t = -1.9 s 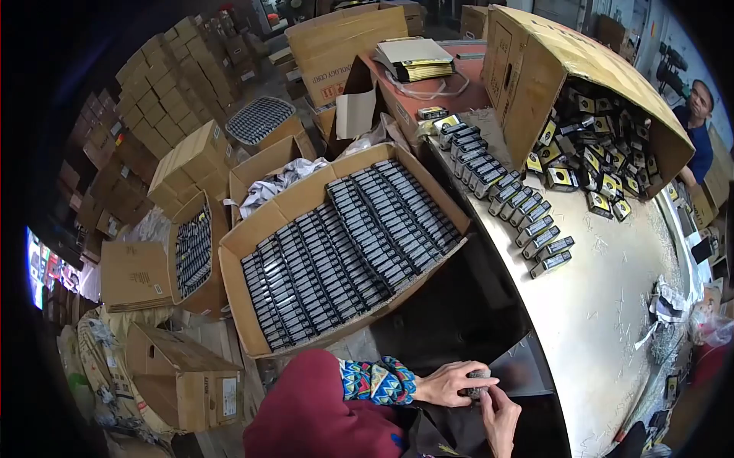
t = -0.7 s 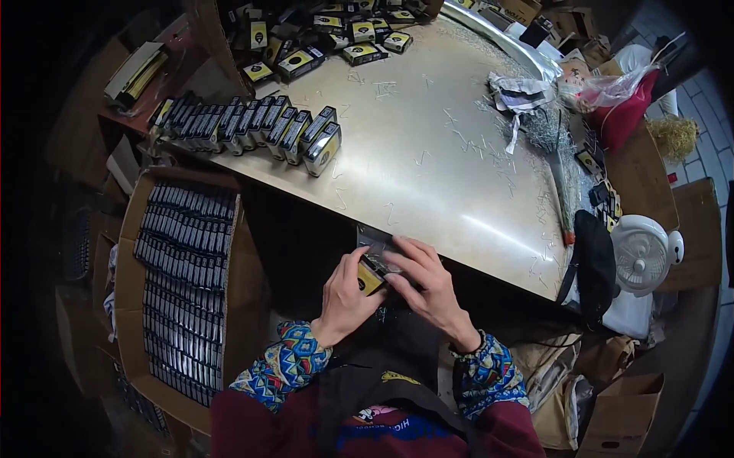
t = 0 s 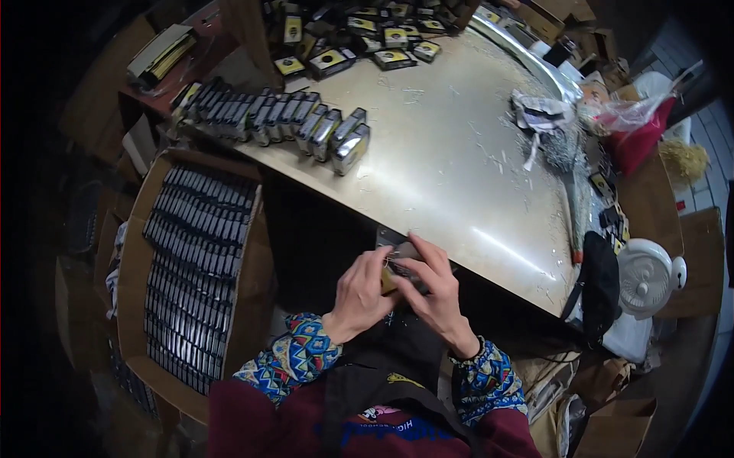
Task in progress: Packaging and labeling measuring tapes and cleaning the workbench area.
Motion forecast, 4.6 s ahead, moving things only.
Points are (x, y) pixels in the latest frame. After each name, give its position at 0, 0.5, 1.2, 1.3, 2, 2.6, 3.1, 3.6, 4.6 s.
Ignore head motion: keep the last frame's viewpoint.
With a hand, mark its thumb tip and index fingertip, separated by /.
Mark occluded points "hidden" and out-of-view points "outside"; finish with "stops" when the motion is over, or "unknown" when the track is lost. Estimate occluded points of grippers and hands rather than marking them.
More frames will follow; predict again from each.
small black and yellow box: (392, 275) (419, 247) (393, 278) (396, 280) (396, 272) (398, 272) (392, 274) (411, 272) (406, 270)
left hand: (397, 286)/(388, 247) (416, 282)/(390, 238) (410, 291)/(393, 244) (413, 292)/(396, 244) (416, 286)/(401, 237) (411, 286)/(400, 252) (410, 283)/(398, 255) (421, 282)/(412, 253) (418, 284)/(418, 246)
right hand: (404, 273)/(406, 259) (437, 259)/(435, 259) (424, 289)/(429, 274) (419, 290)/(424, 272) (428, 275)/(430, 260) (416, 276)/(416, 263) (413, 284)/(415, 271) (424, 273)/(429, 259) (431, 271)/(432, 256)

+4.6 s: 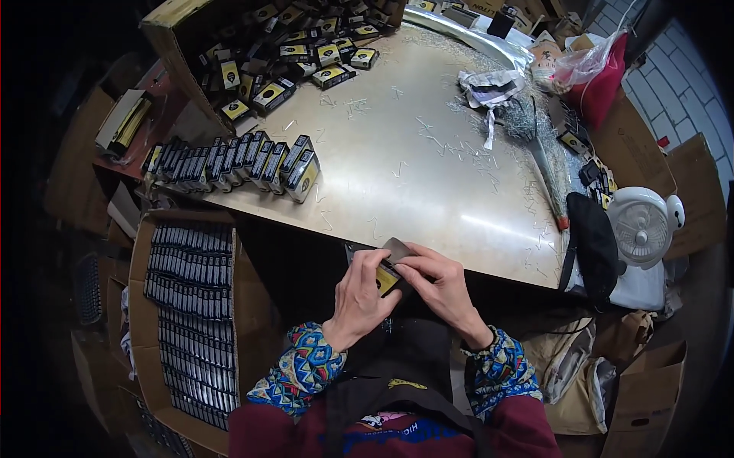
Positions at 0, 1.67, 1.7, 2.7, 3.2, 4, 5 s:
small black and yellow box: (389, 275) (383, 272) (383, 269) (336, 166) (318, 171) stops
small black and yellow box: (333, 76) (333, 76) (333, 76) (333, 76) (334, 79) (312, 90) (369, 334)
left hand: (395, 287)/(382, 251) (392, 277)/(375, 253) (392, 276)/(375, 251) (341, 177)/(336, 152) (336, 91)/(325, 77) (321, 107)/(303, 89) (369, 321)/(366, 313)
right hand: (401, 272)/(399, 258) (392, 279)/(391, 266) (392, 278)/(391, 265) (451, 169)/(457, 153) (403, 119)/(411, 99) (385, 161)/(388, 135) (388, 271)/(379, 246)

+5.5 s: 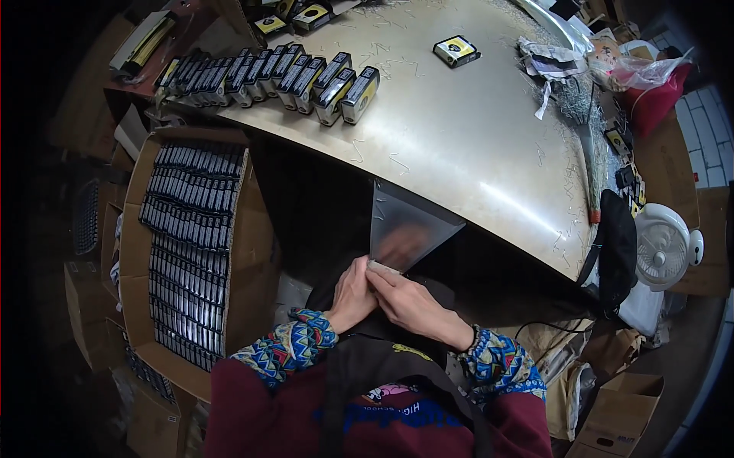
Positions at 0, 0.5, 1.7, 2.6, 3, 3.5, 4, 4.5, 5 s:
small black and yellow box: (380, 274) (372, 264) (392, 251) (397, 246) (399, 243) (487, 172) (370, 88) stops
left hand: (380, 289)/(369, 257) (391, 282)/(365, 232) (409, 271)/(390, 224) (409, 262)/(387, 220) (402, 256)/(388, 219) (419, 218)/(398, 167) (377, 111)/(327, 69) (274, 65)/(232, 84) (218, 59)/(186, 73)
right hand: (385, 289)/(373, 271) (399, 274)/(402, 266) (411, 258)/(416, 226) (410, 247)/(404, 234) (407, 243)/(406, 231) (491, 190)/(493, 171) (391, 38)/(370, 47) (281, 42)/(287, 47) (316, 19)/(328, 19)

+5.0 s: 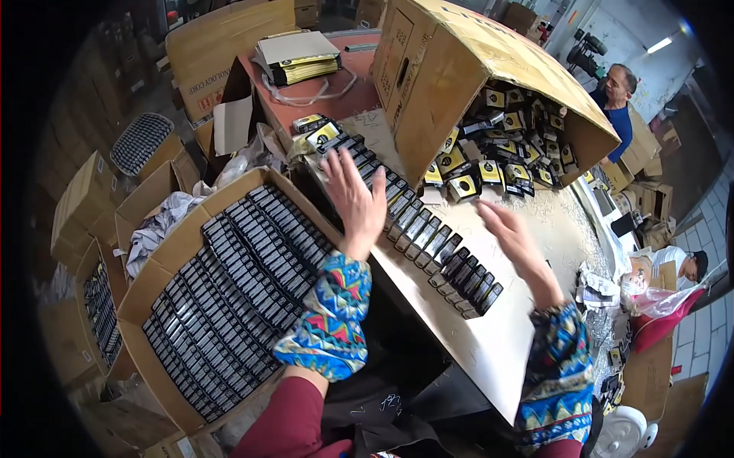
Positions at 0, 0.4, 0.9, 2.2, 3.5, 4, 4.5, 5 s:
small black and yellow box: (478, 292) (477, 288) (474, 275) hidden hidden hidden hidden hidden
small black and yellow box: (490, 299) (486, 295) (484, 282) hidden hidden hidden hidden hidden
row of small black and yellow boxes: (404, 218) (414, 223) (415, 223) (241, 302) (225, 287) (237, 300) stops
left hand: (382, 171)/(343, 152) (401, 184)/(368, 156) (403, 185)/(355, 151) (228, 253)/(205, 234) (274, 346)/(277, 324) (271, 358)/(284, 350) outside outside
right hand: (480, 211)/(479, 204) (487, 284)/(480, 300) (467, 277)/(472, 286) (270, 338)/(273, 337) (290, 353)/(279, 347) (372, 385)/(365, 365) (383, 446)/(383, 431) (385, 446)/(386, 431)

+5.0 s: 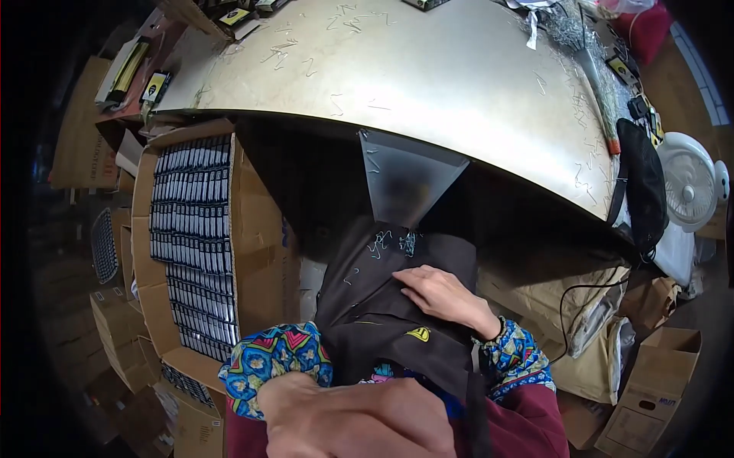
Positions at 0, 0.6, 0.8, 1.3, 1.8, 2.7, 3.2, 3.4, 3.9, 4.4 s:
metal hand rake with red-tipped handle: hidden (600, 96) (600, 96) (600, 96) (600, 96) (555, 62) (583, 49) (578, 68) (624, 50) (634, 30)
tangled clump of metal clips: (564, 29) (564, 29) (564, 29) (564, 29) (564, 29) (533, 27) (497, 10) (479, 12) (512, 14) (519, 35)
small handful of metal clips: (395, 243) (409, 243) (410, 244) (394, 234) (470, 269) hidden hidden hidden hidden hidden
left hand: outside (411, 259)/(407, 246) (373, 231)/(367, 224) (342, 180)/(338, 179) (302, 145)/(299, 130) (475, 9)/outside outside outside outside outside
right hand: (406, 292)/(397, 272) (448, 208)/(449, 200) (456, 228)/(459, 219) (406, 219)/(394, 227) (457, 229)/(455, 249) (550, 98)/(558, 76) (583, 85)/(575, 73) (589, 113)/(581, 98) (658, 81)/(650, 66) (658, 22)/(656, 33)

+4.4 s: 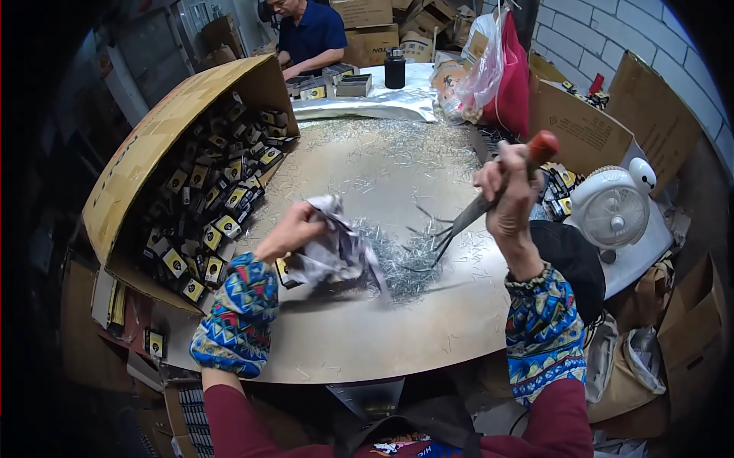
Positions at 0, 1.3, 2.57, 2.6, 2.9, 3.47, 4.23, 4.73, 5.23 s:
small black and yellow box: (284, 270) (284, 270) (284, 270) (284, 270) (284, 270) (284, 270) (284, 270) (292, 262) (299, 255)
metal hand rake with red-tipped handle: (477, 207) (502, 152) (447, 147) (450, 139) (467, 106) (467, 110) (472, 123) (473, 127) (457, 168)
crumpled white and purple cloth: (333, 247) (278, 143) (271, 129) (265, 126) (278, 120) (311, 107) (310, 115) (368, 157) (362, 157)
tangled clump of metal clips: (396, 261) (373, 135) (360, 155) (365, 157) (370, 139) (385, 146) (384, 133) (407, 153) (413, 164)
left hand: (327, 228)/(335, 212) (264, 165)/(271, 142) (276, 156)/(279, 144) (271, 153)/(272, 141) (277, 139)/(275, 130) (306, 128)/(304, 118) (300, 130)/(298, 117) (376, 151)/(366, 147) (311, 263)/(283, 238)
right hand: (503, 144)/(507, 157) (570, 97)/(551, 123) (515, 67)/(503, 86) (520, 54)/(508, 71) (567, 29)/(553, 52) (535, 16)/(523, 28) (544, 47)/(533, 58) (536, 80)/(525, 94) (489, 166)/(489, 168)

